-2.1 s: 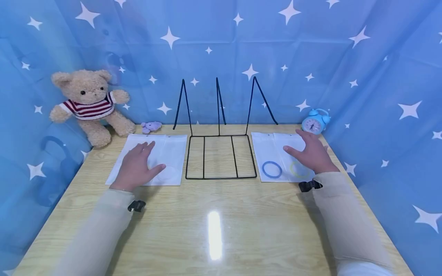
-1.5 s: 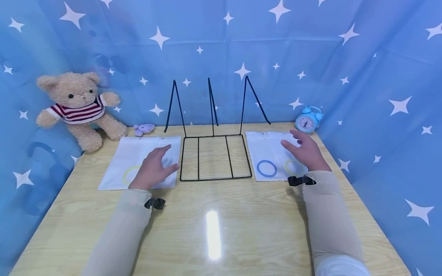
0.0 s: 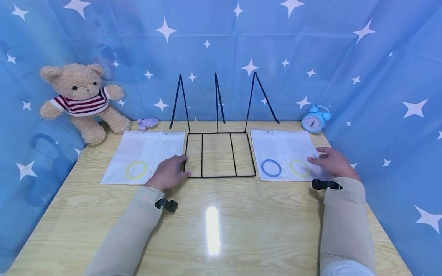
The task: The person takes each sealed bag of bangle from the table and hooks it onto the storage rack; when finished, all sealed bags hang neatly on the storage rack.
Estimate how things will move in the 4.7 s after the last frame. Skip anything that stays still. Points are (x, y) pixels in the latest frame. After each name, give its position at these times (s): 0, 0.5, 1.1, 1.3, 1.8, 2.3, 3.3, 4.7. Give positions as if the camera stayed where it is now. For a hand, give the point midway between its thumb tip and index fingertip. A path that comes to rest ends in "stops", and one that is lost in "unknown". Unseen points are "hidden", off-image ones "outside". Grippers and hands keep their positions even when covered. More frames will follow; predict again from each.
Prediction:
sealed bag with yellow bangle: (296, 155) (296, 155) (296, 155) (296, 155) (297, 154) (296, 147) (291, 141) (293, 146)
right hand: (319, 153) (323, 161) (324, 163) (323, 163) (324, 158) (324, 150) (318, 143) (319, 147)

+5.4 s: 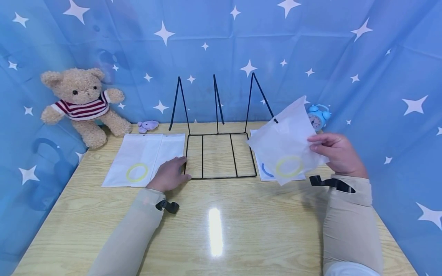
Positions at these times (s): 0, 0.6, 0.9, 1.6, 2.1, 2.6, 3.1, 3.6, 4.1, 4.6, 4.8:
sealed bag with yellow bangle: (287, 143) (277, 133) (271, 124) (266, 121) (265, 116) (263, 110) (261, 108) (259, 107) (255, 105) stops
right hand: (314, 144) (304, 136) (300, 134) (294, 131) (293, 127) (287, 129) (284, 131) (285, 132) (293, 131) (301, 137) (299, 141)

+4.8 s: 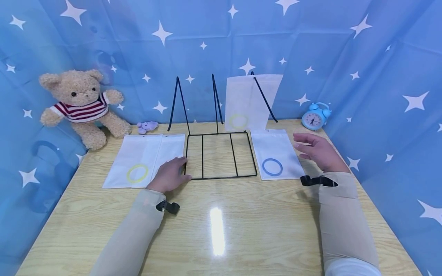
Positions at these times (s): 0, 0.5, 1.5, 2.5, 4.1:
right hand: (299, 139) (299, 144) (297, 151) (296, 156) (298, 161)

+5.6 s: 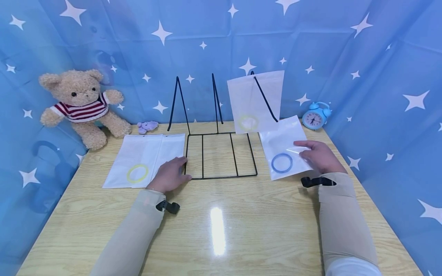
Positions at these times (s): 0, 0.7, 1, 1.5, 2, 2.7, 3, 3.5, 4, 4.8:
sealed bag with blue bangle: (286, 147) (286, 146) (292, 141) (306, 128) (307, 128) (287, 135) (279, 138) (262, 146) (252, 149) (248, 153)
right hand: (302, 149) (306, 147) (310, 142) (322, 135) (325, 138) (309, 143) (302, 145) (286, 150) (279, 155) (278, 161)

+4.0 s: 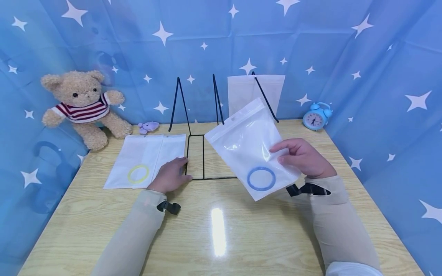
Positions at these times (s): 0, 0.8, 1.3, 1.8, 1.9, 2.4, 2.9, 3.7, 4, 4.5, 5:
sealed bag with blue bangle: (253, 150) (249, 153) (244, 146) (239, 145) (238, 145) (235, 143) (231, 128) (218, 114) stops
right hand: (280, 155) (279, 162) (268, 158) (265, 161) (264, 160) (262, 157) (263, 149) (257, 149) (259, 147) (260, 162) (260, 164)

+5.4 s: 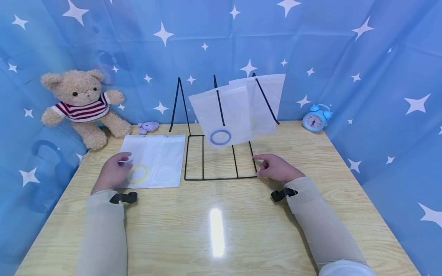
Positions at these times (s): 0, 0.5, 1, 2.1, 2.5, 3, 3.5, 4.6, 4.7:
sealed bag with yellow bangle: (138, 159) (138, 159) (135, 160) (144, 154) (148, 145) (148, 143) (149, 154) (162, 142) (163, 139)
left hand: (136, 158) (128, 165) (127, 166) (126, 159) (125, 152) (126, 150) (131, 151) (141, 147) (141, 146)

